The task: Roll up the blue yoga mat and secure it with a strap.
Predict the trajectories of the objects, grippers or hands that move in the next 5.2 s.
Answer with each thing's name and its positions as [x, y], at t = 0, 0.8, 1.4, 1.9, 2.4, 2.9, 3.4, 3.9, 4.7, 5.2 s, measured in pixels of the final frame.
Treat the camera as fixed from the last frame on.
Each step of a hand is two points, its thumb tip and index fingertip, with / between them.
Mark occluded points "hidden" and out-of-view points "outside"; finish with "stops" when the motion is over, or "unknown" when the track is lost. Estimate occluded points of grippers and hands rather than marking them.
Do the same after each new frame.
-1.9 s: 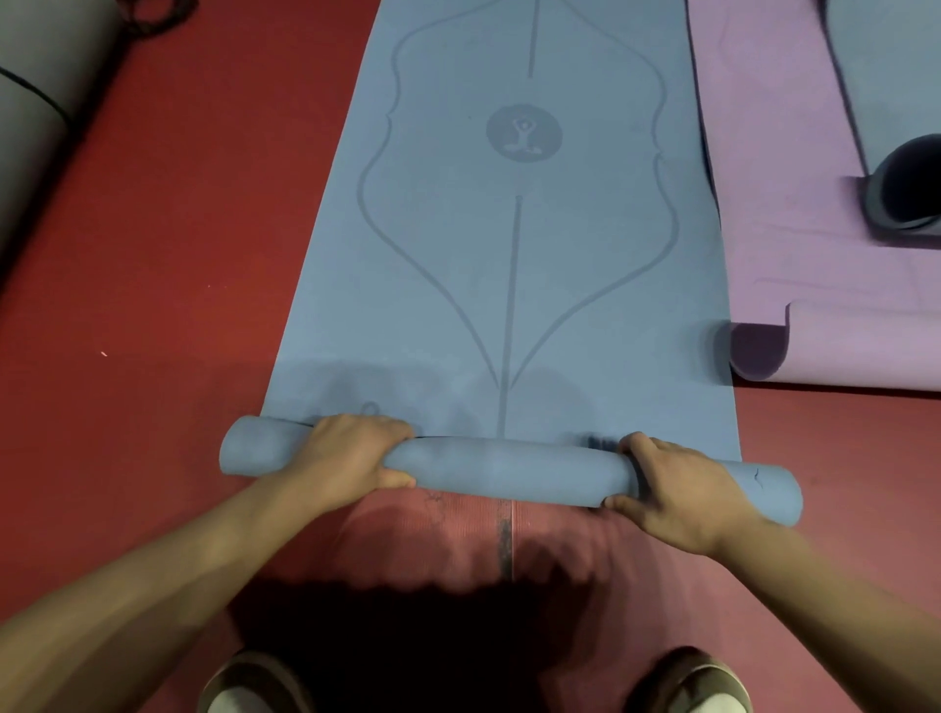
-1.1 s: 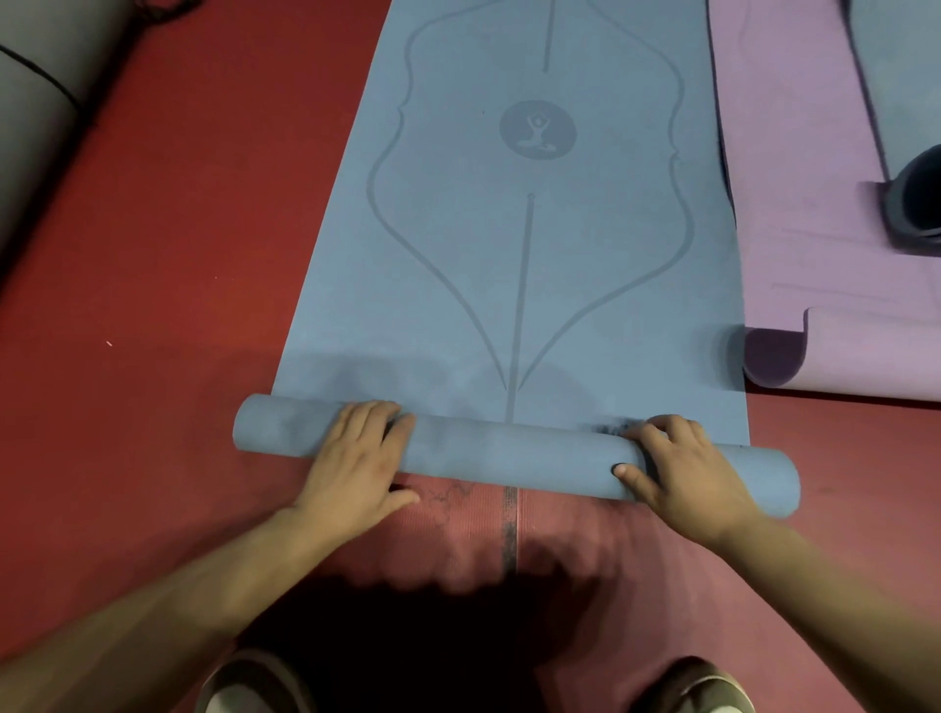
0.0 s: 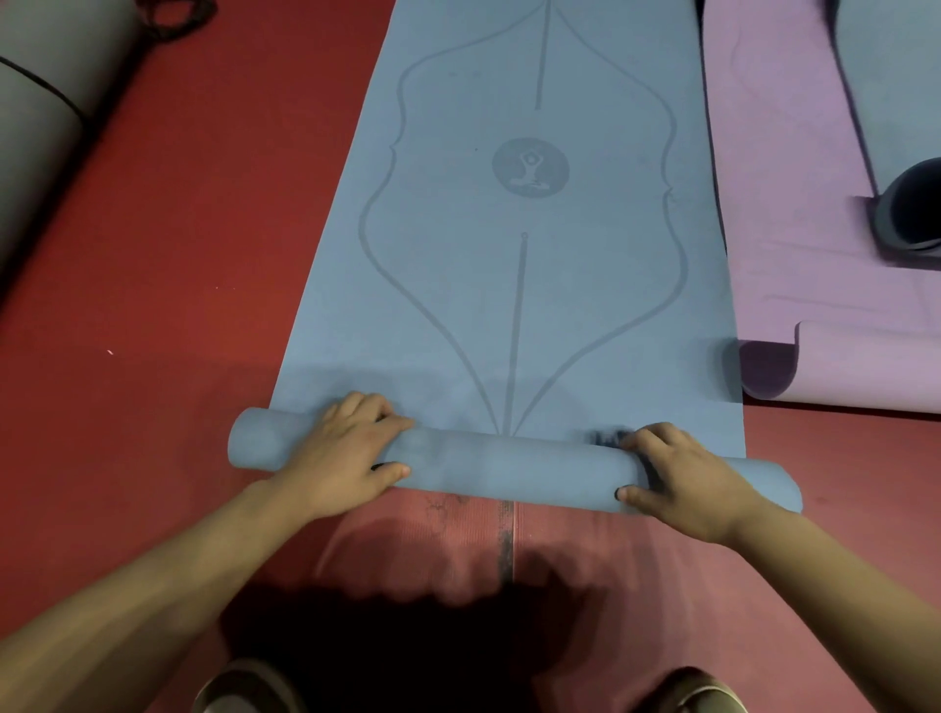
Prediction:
blue yoga mat with printed line pattern: [520, 272] [523, 257] [521, 251] [521, 262] [523, 259] [521, 254] [520, 271] [520, 264] stops
left hand: [408, 469]/[409, 425] [397, 473]/[395, 412] [398, 489]/[396, 399] [406, 473]/[415, 422] [403, 443]/[400, 397] [379, 472]/[392, 404] [387, 479]/[401, 410] [385, 458]/[384, 411] [392, 466]/[399, 401] [397, 462]/[399, 389]
right hand: [616, 490]/[618, 445] [615, 480]/[633, 422] [613, 473]/[634, 420] [630, 486]/[647, 451] [629, 452]/[634, 400] [627, 464]/[650, 421] [626, 493]/[632, 440] [610, 487]/[637, 414] [614, 469]/[635, 426] [624, 466]/[644, 420]

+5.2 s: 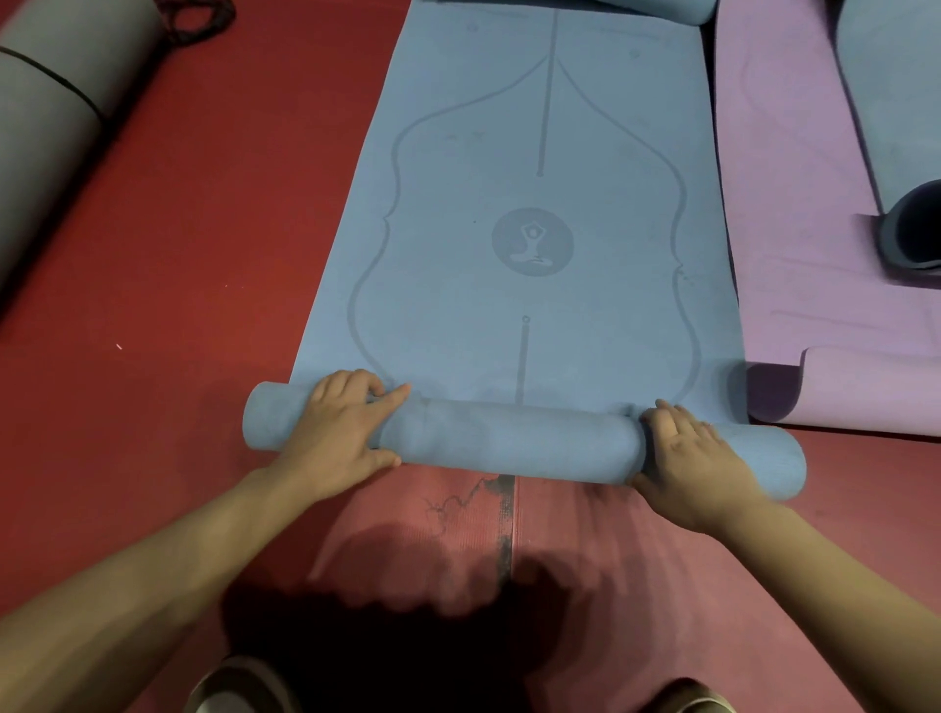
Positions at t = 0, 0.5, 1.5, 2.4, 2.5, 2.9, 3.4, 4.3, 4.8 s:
left hand: [399, 464]/[403, 391] [382, 483]/[388, 396] [392, 453]/[404, 383] [389, 469]/[402, 406] [382, 476]/[399, 413] [388, 481]/[398, 408] [408, 461]/[411, 394] [398, 507]/[397, 410] [398, 474]/[414, 415]
right hand: [625, 474]/[645, 429] [629, 504]/[657, 419] [642, 470]/[639, 419] [623, 494]/[648, 432] [618, 507]/[640, 435] [621, 493]/[630, 412] [616, 486]/[640, 396] [623, 482]/[635, 417] [625, 493]/[642, 427]

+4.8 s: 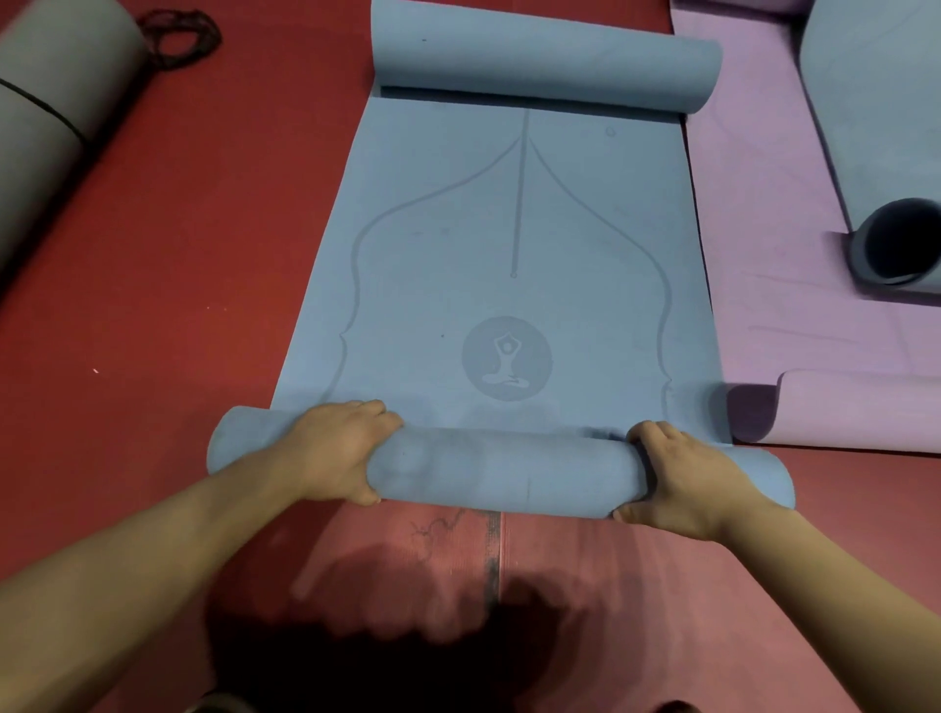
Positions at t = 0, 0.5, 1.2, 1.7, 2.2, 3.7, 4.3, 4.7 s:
blue yoga mat with printed line pattern: [510, 291] [509, 300] [511, 290] [509, 301] [510, 298] [509, 308] [507, 319] [507, 323]
left hand: [382, 497]/[399, 436] [375, 504]/[391, 431] [380, 506]/[395, 423] [387, 493]/[402, 402] [391, 447]/[382, 446] [393, 502]/[408, 412] [400, 495]/[418, 423] [400, 495]/[424, 422]
right hand: [610, 513]/[626, 444] [608, 497]/[604, 445] [599, 520]/[629, 434] [604, 510]/[604, 431] [610, 494]/[634, 436] [599, 510]/[621, 437] [592, 513]/[610, 442] [594, 524]/[614, 438]

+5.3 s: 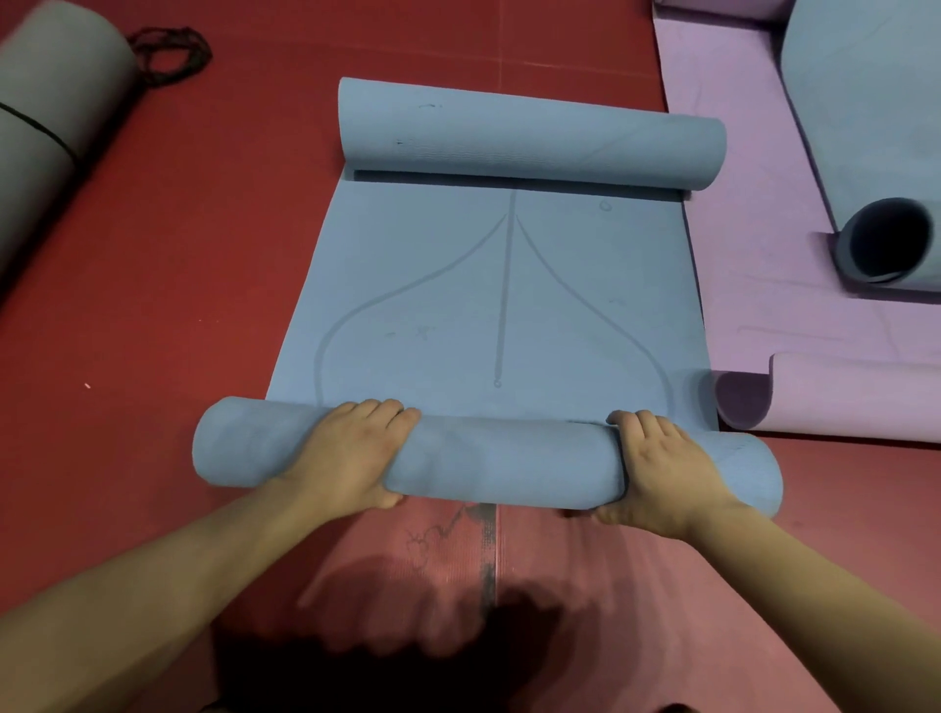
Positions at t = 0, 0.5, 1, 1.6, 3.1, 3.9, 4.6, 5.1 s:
blue yoga mat with printed line pattern: [497, 323] [497, 352] [499, 350] [498, 345] [500, 349] [495, 370] [495, 400] [492, 399]
left hand: [393, 508]/[404, 428] [391, 526]/[420, 450] [391, 540]/[408, 443] [399, 508]/[428, 425] [402, 511]/[422, 429] [409, 564]/[429, 448] [408, 537]/[440, 460] [424, 566]/[434, 447]
right hand: [581, 518]/[606, 424] [590, 525]/[594, 460] [584, 538]/[596, 446] [578, 534]/[582, 441] [574, 522]/[584, 425] [574, 501]/[579, 413] [581, 524]/[572, 459] [578, 528]/[580, 453]

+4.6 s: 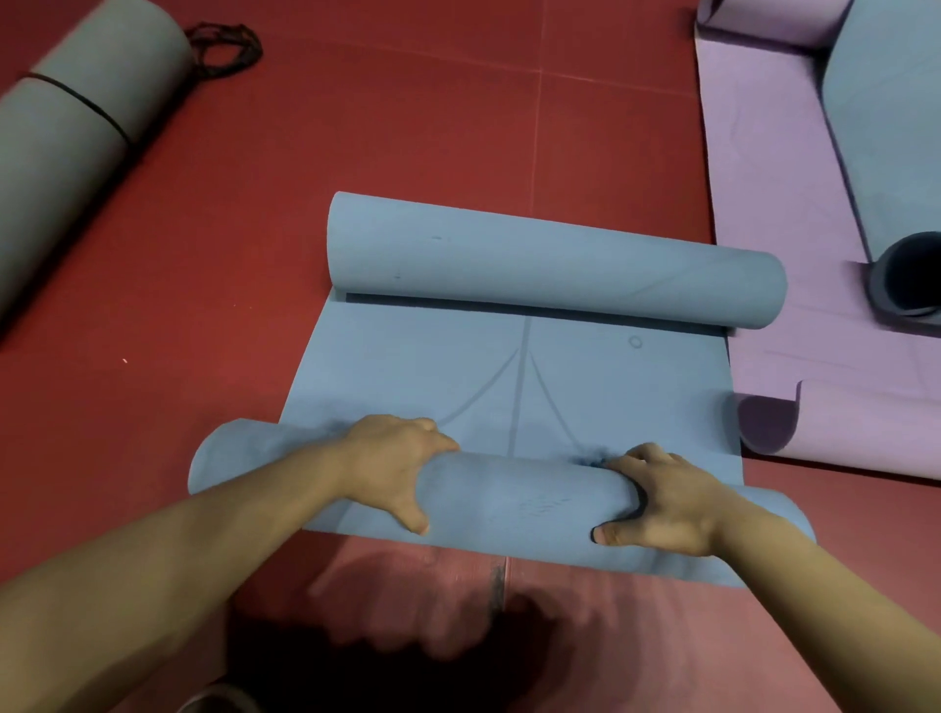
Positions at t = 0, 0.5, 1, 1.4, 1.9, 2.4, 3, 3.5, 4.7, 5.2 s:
blue yoga mat with printed line pattern: [518, 404] [515, 403] [517, 393] [515, 410] [516, 405] [517, 421] stops
left hand: [425, 532]/[458, 460] [438, 562]/[455, 446] [442, 525]/[459, 433] [440, 558]/[458, 443] [443, 519]/[472, 425] [433, 568]/[460, 443] [455, 523]/[481, 414] [445, 523]/[469, 423] [467, 467]/[454, 385] [433, 558]/[445, 433]
right hand: [596, 535]/[590, 469] [594, 538]/[598, 464] [592, 555]/[604, 448] [591, 526]/[589, 452] [582, 548]/[597, 438] [581, 529]/[591, 450] [570, 543]/[599, 446] [566, 542]/[591, 438] [563, 531]/[587, 440] [563, 511]/[587, 432]

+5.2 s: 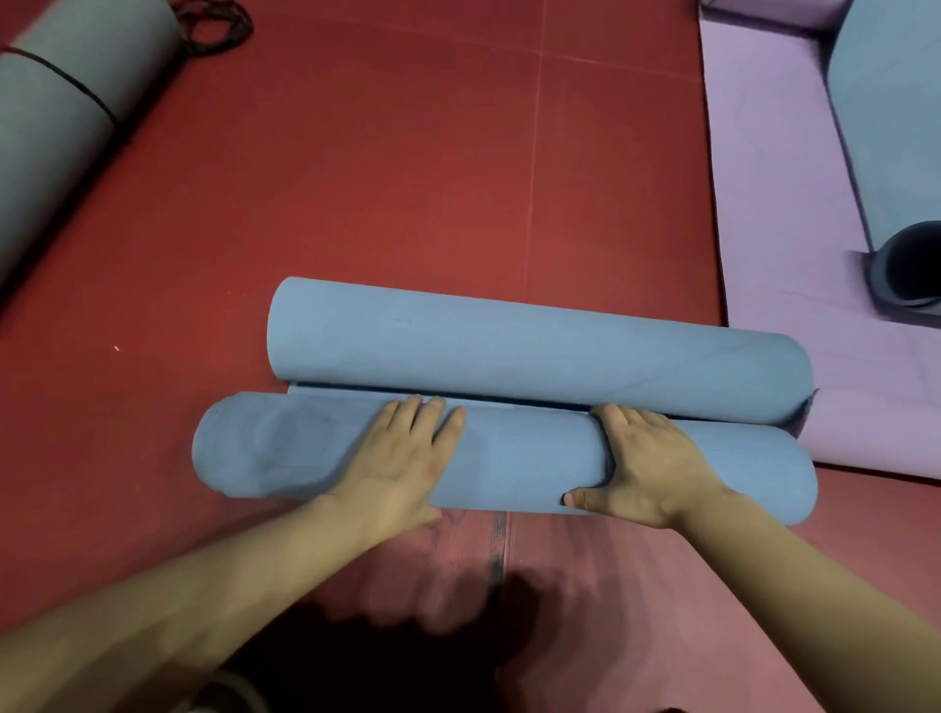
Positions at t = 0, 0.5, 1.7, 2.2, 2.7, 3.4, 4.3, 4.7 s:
left hand: [431, 547]/[444, 423] [442, 502]/[465, 405] [445, 507]/[451, 396] [435, 501]/[454, 401] [427, 505]/[457, 398] [436, 510]/[459, 394] [415, 549]/[434, 425] [425, 488]/[454, 408]
right hand: [563, 501]/[587, 422] [563, 520]/[583, 420] [561, 518]/[572, 418] [561, 526]/[578, 410] [563, 491]/[575, 401] [569, 519]/[596, 420] [561, 536]/[591, 425] [571, 531]/[594, 407]

